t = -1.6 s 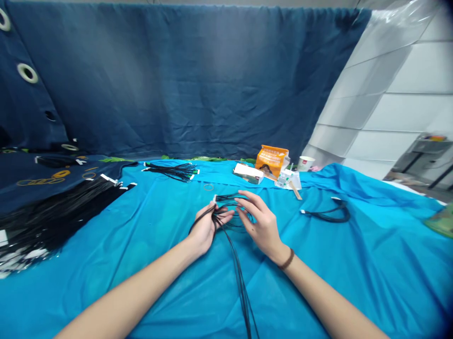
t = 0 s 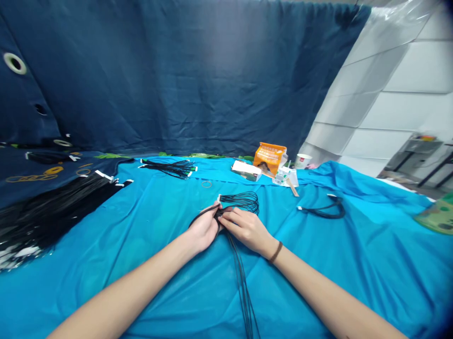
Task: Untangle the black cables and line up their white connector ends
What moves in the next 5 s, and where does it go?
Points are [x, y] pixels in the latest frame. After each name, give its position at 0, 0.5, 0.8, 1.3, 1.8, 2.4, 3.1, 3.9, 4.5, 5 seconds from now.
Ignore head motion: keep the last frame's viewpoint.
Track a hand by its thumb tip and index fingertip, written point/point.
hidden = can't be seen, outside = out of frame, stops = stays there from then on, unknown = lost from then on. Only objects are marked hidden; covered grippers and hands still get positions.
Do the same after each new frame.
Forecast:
left hand: [221, 204]/[222, 205] [222, 204]/[223, 206] [219, 204]/[220, 206] [214, 198]/[216, 202] [218, 197]/[225, 202] [224, 198]/[227, 204] stops
right hand: [224, 226]/[218, 221] [225, 221]/[219, 219] [229, 212]/[225, 212] [278, 180]/[274, 178] [232, 211]/[230, 218] [232, 212]/[231, 218] [229, 215]/[230, 222] [226, 218]/[227, 224] stops

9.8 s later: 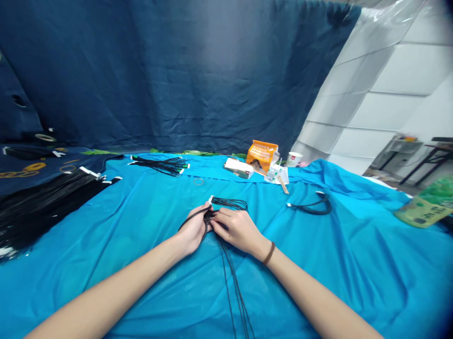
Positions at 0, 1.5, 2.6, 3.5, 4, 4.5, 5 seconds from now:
right hand: [214, 224]/[214, 226] [214, 223]/[216, 227] [283, 171]/[281, 177] [281, 172]/[278, 176] [221, 214]/[216, 217] [223, 211]/[221, 215] [223, 210]/[220, 218]

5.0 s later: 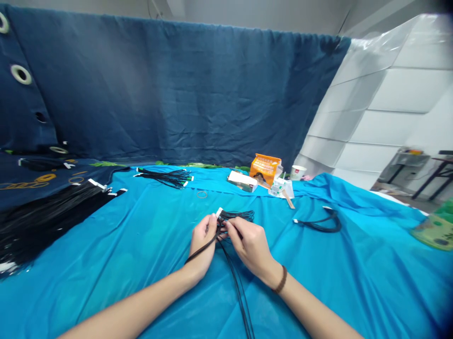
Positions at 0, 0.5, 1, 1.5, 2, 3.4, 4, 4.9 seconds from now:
black cable bundle with white connectors: [222, 226] [222, 225] [222, 226] [219, 225] [215, 215] [218, 220] [215, 212] [223, 214]
left hand: [217, 215]/[223, 222] [219, 215]/[225, 221] [220, 217]/[224, 224] [217, 211]/[223, 215] [208, 205]/[211, 210] [213, 212]/[215, 216] [207, 208]/[208, 210] [213, 209]/[218, 210]
right hand: [229, 225]/[226, 233] [229, 224]/[228, 233] [228, 225]/[227, 235] [228, 223]/[225, 223] [244, 208]/[243, 207] [230, 223]/[225, 220] [220, 234]/[217, 224] [227, 237]/[218, 228]

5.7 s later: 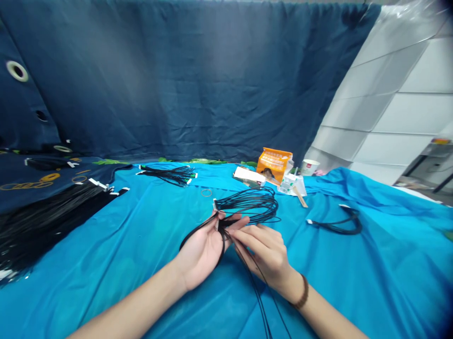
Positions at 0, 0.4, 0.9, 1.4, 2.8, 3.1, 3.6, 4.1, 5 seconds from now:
black cable bundle with white connectors: [230, 218] [229, 217] [218, 221] [219, 224] [224, 231] stops
left hand: [219, 214]/[224, 216] [217, 212]/[222, 213] [212, 214]/[214, 217] [211, 214]/[214, 218] [218, 220]/[221, 225] [220, 221]/[222, 226] [223, 222]/[225, 228] stops
right hand: [237, 241]/[229, 236] [239, 242]/[227, 236] [262, 208]/[255, 207] [241, 223]/[235, 221] [229, 239]/[224, 238] [228, 242]/[223, 241] [227, 245]/[223, 246] [227, 245]/[227, 249] [227, 247]/[228, 250]

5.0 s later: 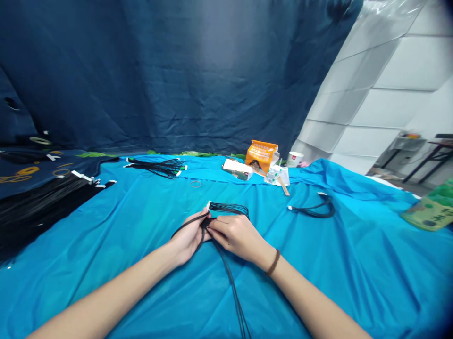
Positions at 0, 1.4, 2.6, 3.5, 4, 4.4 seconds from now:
right hand: [211, 232]/[213, 235] [231, 209]/[225, 204] [227, 209]/[222, 207] [223, 214]/[218, 214] [219, 218]/[216, 218] [217, 219]/[215, 219]

